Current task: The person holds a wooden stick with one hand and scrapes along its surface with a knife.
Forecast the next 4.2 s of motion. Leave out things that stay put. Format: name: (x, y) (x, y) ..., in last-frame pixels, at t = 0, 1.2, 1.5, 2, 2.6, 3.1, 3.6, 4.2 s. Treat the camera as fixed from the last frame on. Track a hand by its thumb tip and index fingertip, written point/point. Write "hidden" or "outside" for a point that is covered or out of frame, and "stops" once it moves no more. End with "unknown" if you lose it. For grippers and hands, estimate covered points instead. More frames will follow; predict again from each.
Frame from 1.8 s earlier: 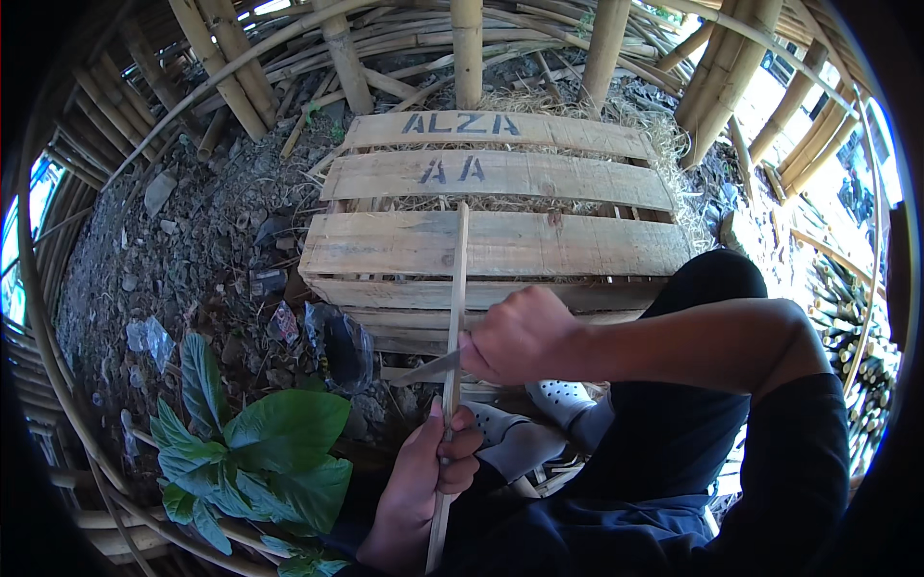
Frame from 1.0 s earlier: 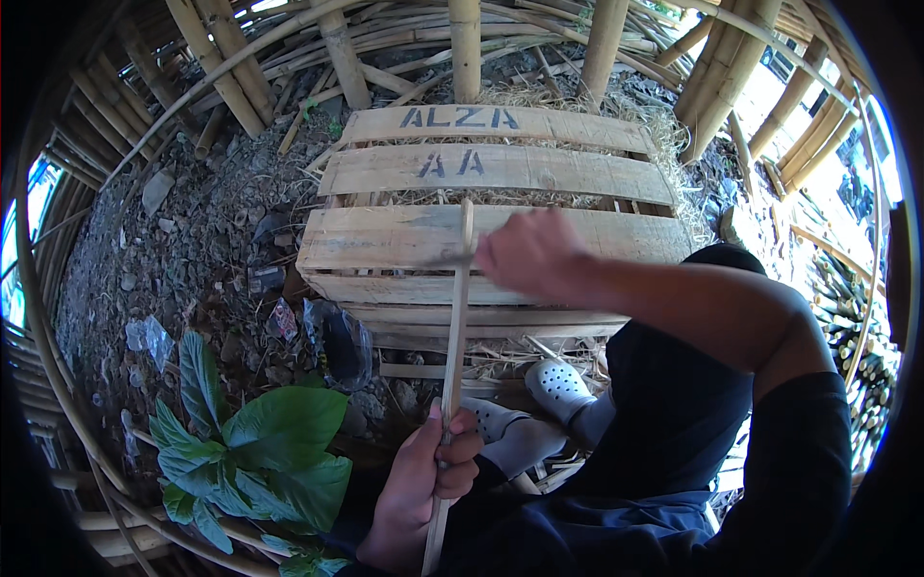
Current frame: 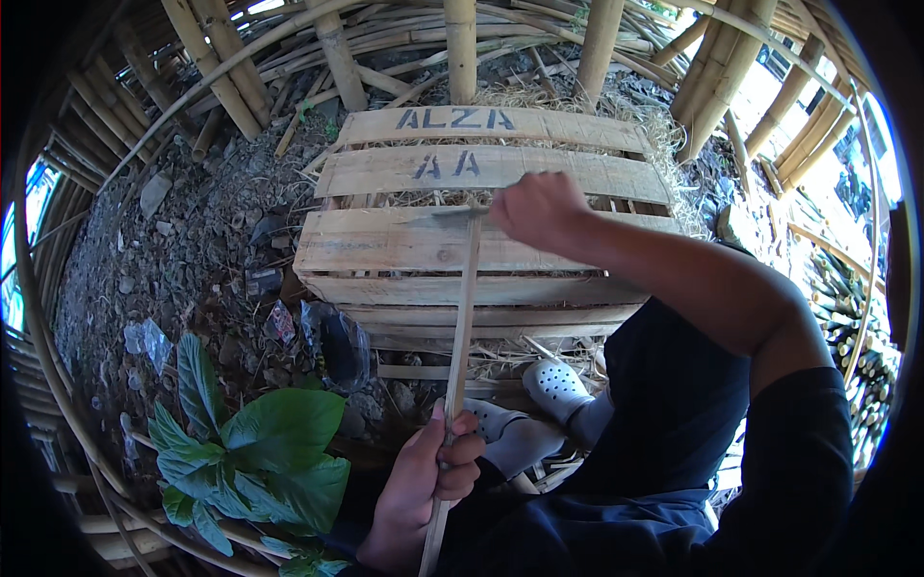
thin bamboo stick: (458, 375) (451, 369) (451, 365) (462, 340) (437, 339) (417, 340) (444, 349) (432, 358)
knife with pink handle: (476, 213) (505, 195) (493, 228) (462, 251) (446, 355) (437, 364) (450, 288) (443, 339)
left hand: (436, 407)/(457, 434) (430, 409)/(450, 435) (430, 402)/(449, 423) (445, 399)/(469, 421) (428, 394)/(452, 403) (412, 394)/(429, 410) (431, 398)/(453, 422) (429, 399)/(450, 418)
right hand: (497, 203)/(529, 220) (509, 191)/(537, 214) (476, 224)/(530, 245) (457, 277)/(493, 292) (462, 328)/(505, 334) (454, 334)/(495, 339) (462, 297)/(501, 310) (459, 322)/(497, 327)

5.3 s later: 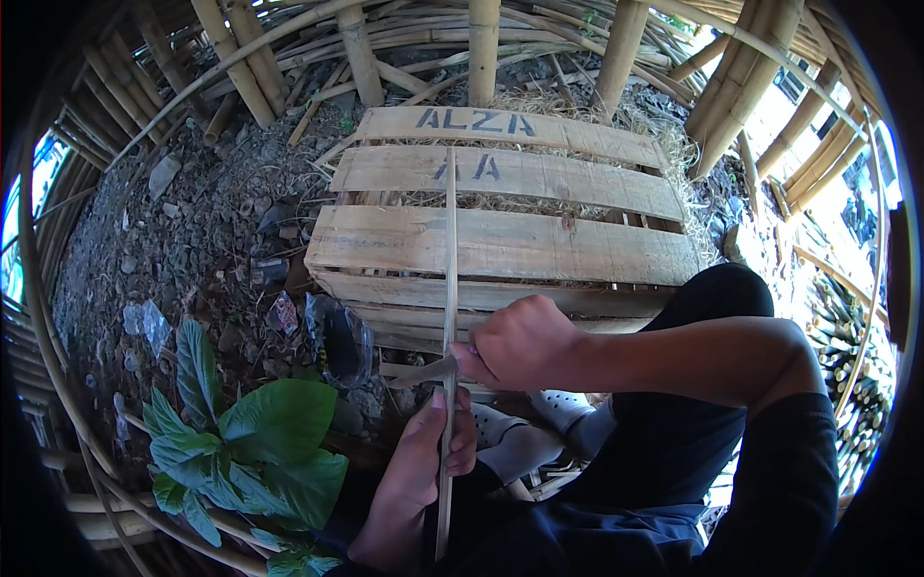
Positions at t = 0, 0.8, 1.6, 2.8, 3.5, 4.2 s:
thin bamboo stick: (450, 343) (444, 326) (439, 355) (439, 355) (441, 353) (456, 347)
knife with pink handle: (445, 368) (452, 355) (460, 313) (458, 335) (464, 282) (458, 355)
left hand: (436, 395)/(465, 406) (431, 396)/(447, 416) (434, 397)/(447, 414) (431, 396)/(445, 420) (431, 398)/(448, 424) (440, 403)/(457, 432)
right hand: (461, 355)/(504, 353) (461, 373)/(498, 351) (461, 326)/(513, 320) (457, 342)/(510, 332) (459, 310)/(511, 310) (458, 346)/(513, 333)

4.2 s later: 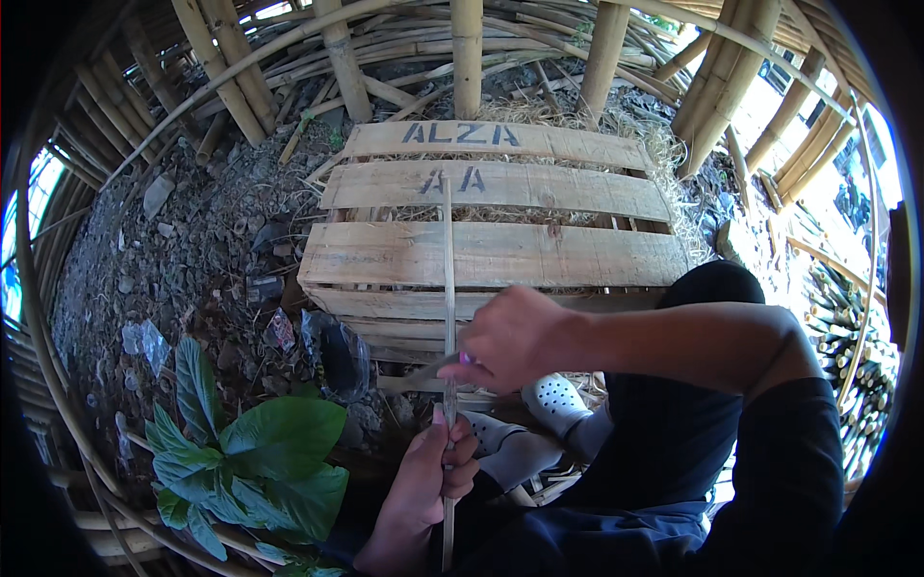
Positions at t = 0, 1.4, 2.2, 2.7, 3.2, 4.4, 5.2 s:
thin bamboo stick: (449, 355) (438, 362) (451, 365) (433, 369) (434, 367) (439, 350) (451, 364)
knife with pink handle: (450, 362) (456, 288) (454, 289) (452, 350) (452, 341) (452, 350) (460, 287)
right hand: (450, 353)/(504, 339) (461, 297)/(509, 289) (459, 295)/(514, 289) (453, 342)/(508, 331) (454, 343)/(510, 328) (454, 323)/(510, 317) (468, 280)/(518, 275)

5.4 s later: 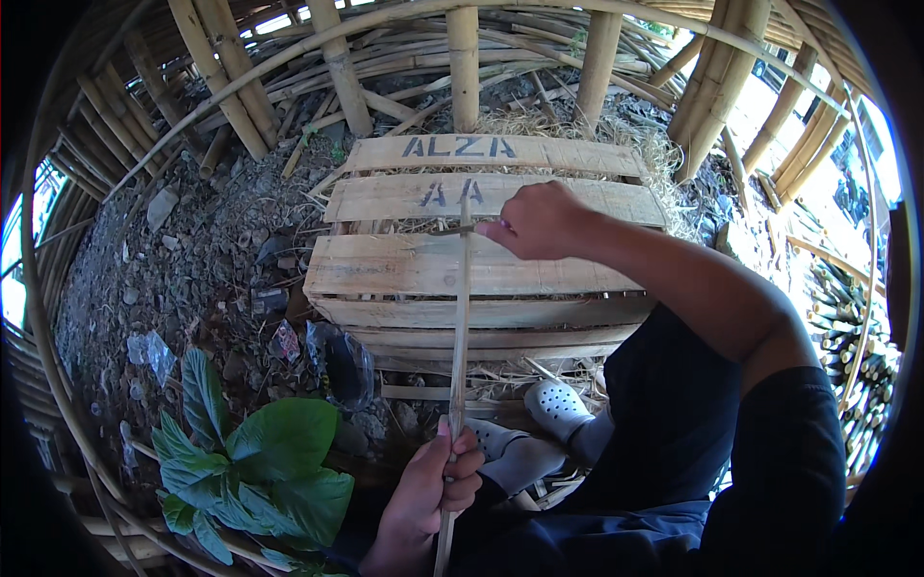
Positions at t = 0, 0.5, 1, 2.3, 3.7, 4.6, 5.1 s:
knife with pink handle: (484, 226) (459, 345) (474, 278) (450, 375) (447, 370) (453, 298) (460, 278)
left hand: (442, 423)/(457, 451) (440, 423)/(453, 448) (443, 421)/(455, 448) (432, 418)/(446, 438) (434, 414)/(445, 434) (432, 420)/(442, 441) (439, 422)/(449, 445)
right hand: (474, 249)/(523, 252) (458, 330)/(510, 326) (463, 305)/(522, 309) (459, 347)/(502, 359) (462, 352)/(501, 360) (466, 288)/(504, 299) (472, 285)/(500, 294)

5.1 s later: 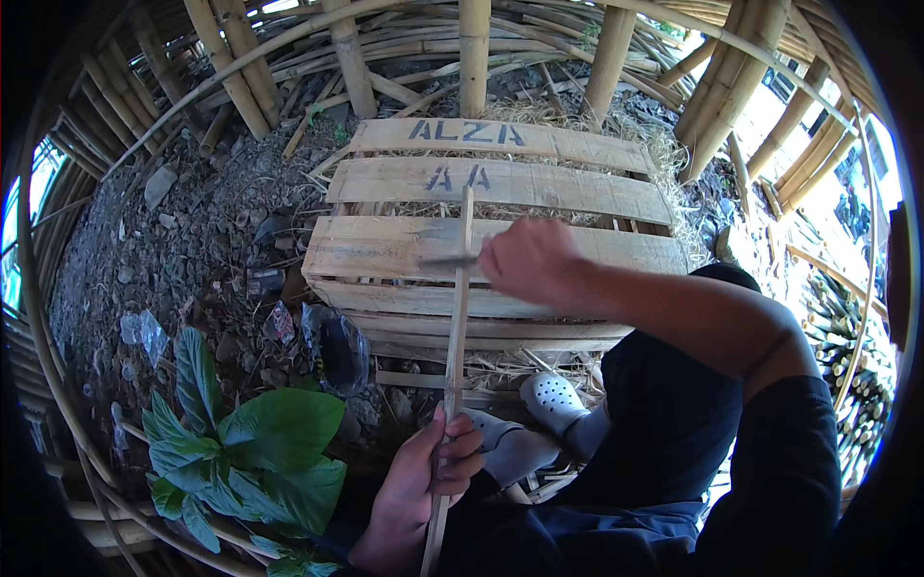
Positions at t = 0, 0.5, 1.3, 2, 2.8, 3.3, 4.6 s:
thin bamboo stick: (455, 369) (455, 371) (460, 325) (451, 343) (458, 340) (462, 337) (442, 337)
knife with pink handle: (469, 261) (447, 349) (455, 337) (460, 358) (460, 354) (460, 350) (509, 182)
left hand: (440, 409)/(450, 434) (440, 410)/(450, 435) (434, 394)/(472, 414) (433, 393)/(459, 401) (439, 391)/(463, 398) (445, 393)/(465, 398) (429, 399)/(451, 388)
right hand: (482, 268)/(509, 280) (473, 320)/(505, 329) (449, 348)/(486, 340) (467, 396)/(486, 379) (479, 388)/(490, 379) (485, 389)/(498, 382) (520, 201)/(528, 202)

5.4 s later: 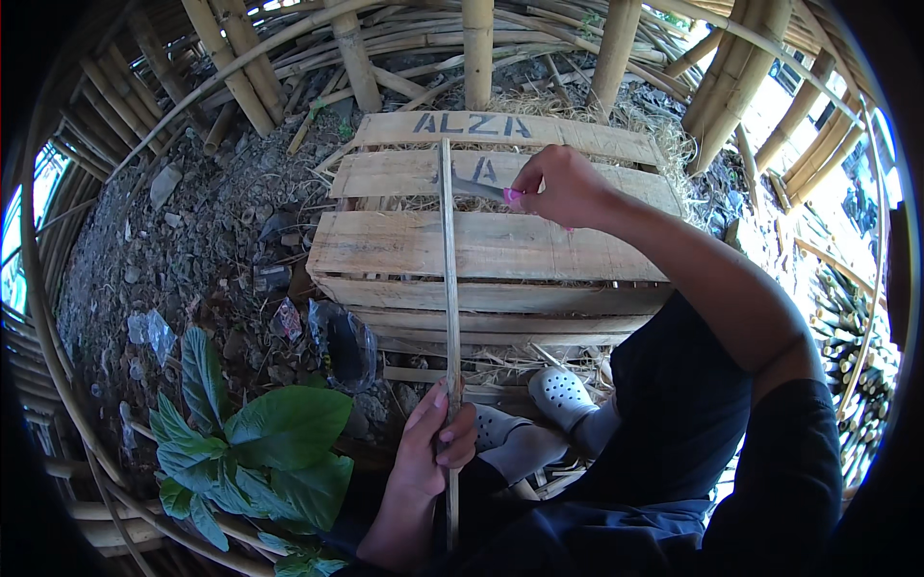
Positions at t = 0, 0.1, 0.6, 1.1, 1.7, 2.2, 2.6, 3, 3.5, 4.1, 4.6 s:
thin bamboo stick: (453, 338) (454, 337) (454, 337) (454, 337) (454, 338) (454, 337) (456, 338) (456, 340) (453, 341) (442, 339) (409, 341)
knife with pink handle: (502, 195) (507, 223) (548, 243) (595, 245) (543, 191) (503, 200) (483, 198) (471, 212) (492, 177) (494, 178) (509, 192)
right hand: (524, 201)/(525, 195) (529, 218)/(526, 212) (570, 233)/(561, 228) (613, 229)/(611, 224) (567, 203)/(557, 195) (514, 211)/(513, 207) (494, 209)/(496, 204) (478, 216)/(483, 212) (511, 188)/(504, 178) (509, 185)/(524, 195) (519, 188)/(528, 199)

